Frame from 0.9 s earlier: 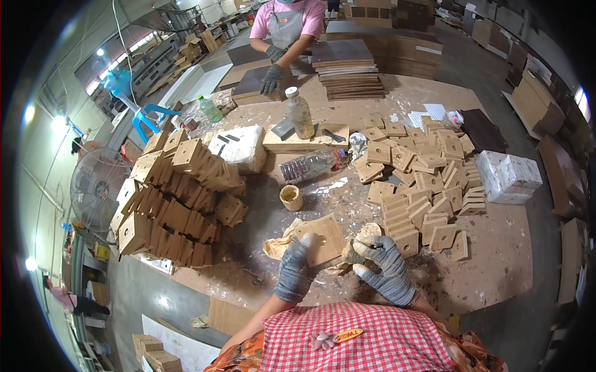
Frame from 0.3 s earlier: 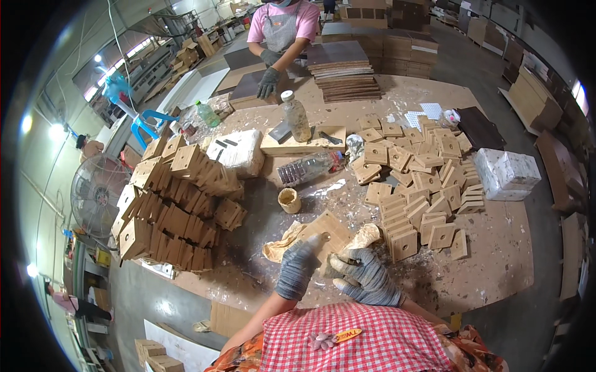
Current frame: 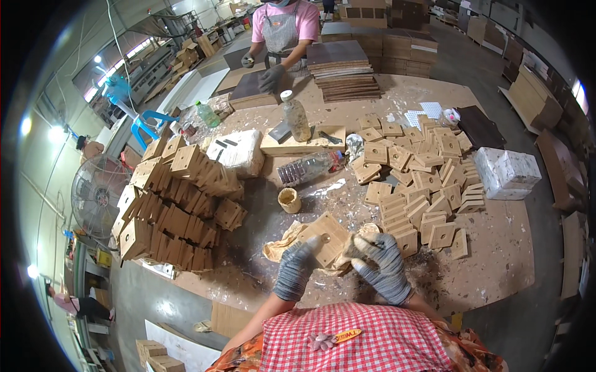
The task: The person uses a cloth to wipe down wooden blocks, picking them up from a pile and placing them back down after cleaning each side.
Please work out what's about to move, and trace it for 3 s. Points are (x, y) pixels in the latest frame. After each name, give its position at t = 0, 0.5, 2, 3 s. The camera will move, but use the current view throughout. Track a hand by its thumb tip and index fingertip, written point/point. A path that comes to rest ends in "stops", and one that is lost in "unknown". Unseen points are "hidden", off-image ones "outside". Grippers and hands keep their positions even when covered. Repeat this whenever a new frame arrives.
square wooden block with hole: (325, 238) (332, 242) (341, 234) (327, 246)
small stained wiping cloth: (351, 249) (364, 239) (334, 247) (361, 239)
left hand: (313, 242)/(319, 236) (324, 250)/(329, 242) (335, 258)/(332, 245) (344, 265)/(312, 225)
right hand: (356, 265)/(359, 241) (363, 254)/(368, 232) (341, 264)/(344, 239) (381, 242)/(364, 233)

